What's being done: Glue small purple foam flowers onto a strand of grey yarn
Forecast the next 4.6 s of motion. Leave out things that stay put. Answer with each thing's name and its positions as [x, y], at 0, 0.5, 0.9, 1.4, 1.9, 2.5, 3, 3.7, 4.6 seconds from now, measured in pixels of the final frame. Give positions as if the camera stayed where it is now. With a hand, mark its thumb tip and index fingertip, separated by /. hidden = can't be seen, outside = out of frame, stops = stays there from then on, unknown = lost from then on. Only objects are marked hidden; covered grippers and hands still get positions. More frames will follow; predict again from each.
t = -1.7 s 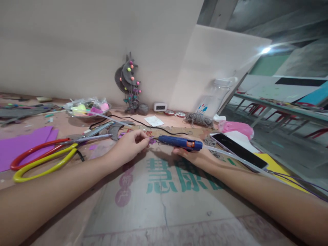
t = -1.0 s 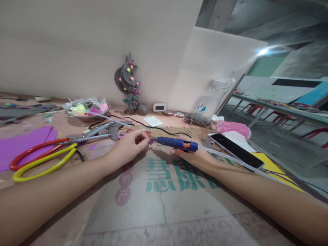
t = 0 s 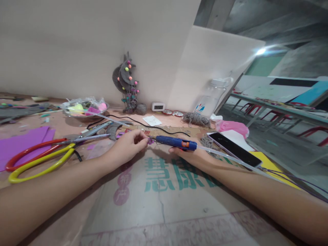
blue hot glue gun: [176, 142] [176, 143] [177, 141] [177, 141] [177, 141] [178, 140] [177, 107] hidden [168, 112]
loose tangled strand of grey yarn: [207, 142] [207, 142] [207, 142] [207, 142] [207, 142] [207, 142] [207, 142] [207, 142] [204, 149]
right hand: [169, 148]/[175, 148] [169, 149]/[175, 149] [170, 147]/[174, 147] [170, 146]/[174, 147] [170, 147]/[174, 148] [170, 145]/[174, 145] [172, 113]/[173, 117] unknown

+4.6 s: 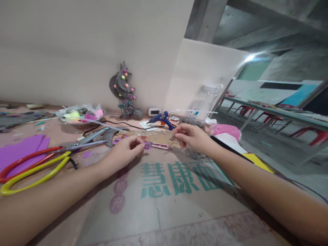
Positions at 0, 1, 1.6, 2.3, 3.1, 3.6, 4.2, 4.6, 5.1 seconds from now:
small purple foam flower: [147, 146] [149, 148] [151, 148] [159, 160] [162, 164] [156, 163] [154, 161] [154, 163] [154, 164]
loose tangled strand of grey yarn: [197, 154] [195, 153] [190, 156] [171, 146] [166, 153] [200, 152] [201, 151] [199, 154] [199, 154]
left hand: [146, 145]/[144, 150] [146, 149]/[145, 152] [147, 148]/[148, 151] [159, 158]/[155, 162] [161, 161]/[156, 165] [154, 161]/[152, 164] [150, 159]/[149, 161] [150, 161]/[149, 164] [149, 162]/[149, 165]
right hand: [174, 135]/[175, 136] [183, 128]/[184, 127] [165, 135]/[167, 137] [168, 126]/[165, 132] [160, 143]/[159, 145] [218, 87]/[217, 95] [160, 151]/[160, 153] [160, 155]/[158, 157] [160, 157]/[157, 157]

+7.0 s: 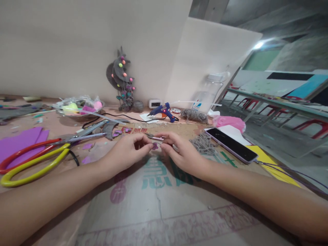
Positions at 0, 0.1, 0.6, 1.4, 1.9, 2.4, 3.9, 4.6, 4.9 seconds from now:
left hand: [152, 145]/[152, 148] [153, 144]/[152, 148] [153, 143]/[153, 148] [155, 145]/[154, 149] [154, 143]/[153, 147] [156, 145]/[155, 147] [156, 143]/[157, 143] [155, 145]/[156, 143] [154, 144]/[155, 146]
right hand: [163, 144]/[155, 136] [162, 145]/[155, 137] [159, 142]/[154, 141] [157, 147]/[158, 144] [160, 141]/[157, 143] [159, 144]/[159, 146] stops

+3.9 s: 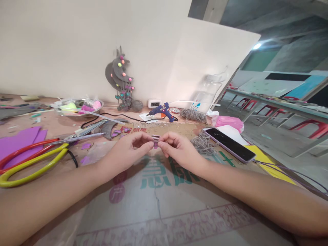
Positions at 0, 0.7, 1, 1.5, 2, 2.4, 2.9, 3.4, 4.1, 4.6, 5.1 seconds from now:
left hand: [155, 143]/[156, 143] [154, 145]/[155, 143] [153, 144]/[154, 146] [154, 144]/[155, 141] [154, 144]/[154, 147] [155, 146]/[156, 145] [153, 147]/[155, 149] [154, 145]/[156, 144] [153, 142]/[157, 142] [152, 146]/[153, 150] [153, 148]/[155, 149]

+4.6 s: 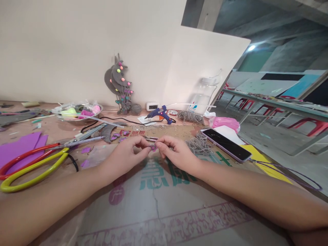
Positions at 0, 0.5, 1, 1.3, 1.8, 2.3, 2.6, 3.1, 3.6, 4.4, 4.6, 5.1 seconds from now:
right hand: [157, 144]/[158, 151] [156, 146]/[156, 152] [157, 145]/[158, 152] [156, 145]/[158, 152] [156, 146]/[156, 151] [156, 146]/[156, 150] [155, 147]/[155, 151] [154, 148]/[153, 150] [156, 146]/[155, 149] [158, 142]/[158, 149] [158, 142]/[156, 144] [155, 148]/[155, 154]

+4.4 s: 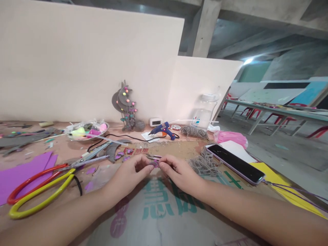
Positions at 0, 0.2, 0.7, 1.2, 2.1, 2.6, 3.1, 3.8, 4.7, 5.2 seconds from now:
blue hot glue gun: [163, 128] [163, 128] [163, 128] [163, 128] [163, 128] [163, 128] [163, 128] [163, 128] [163, 129] [178, 139]
loose tangled strand of grey yarn: [204, 163] [202, 162] [201, 163] [203, 165] [201, 166] [201, 166] [202, 166] [187, 169] stops
right hand: [160, 163]/[160, 170] [160, 163]/[158, 164] [157, 170]/[157, 176] [162, 161]/[158, 164] [157, 169]/[154, 172] [157, 170]/[155, 173] [158, 167]/[156, 172] [174, 145]/[173, 143] [165, 134]/[165, 130] [172, 146]/[169, 146]

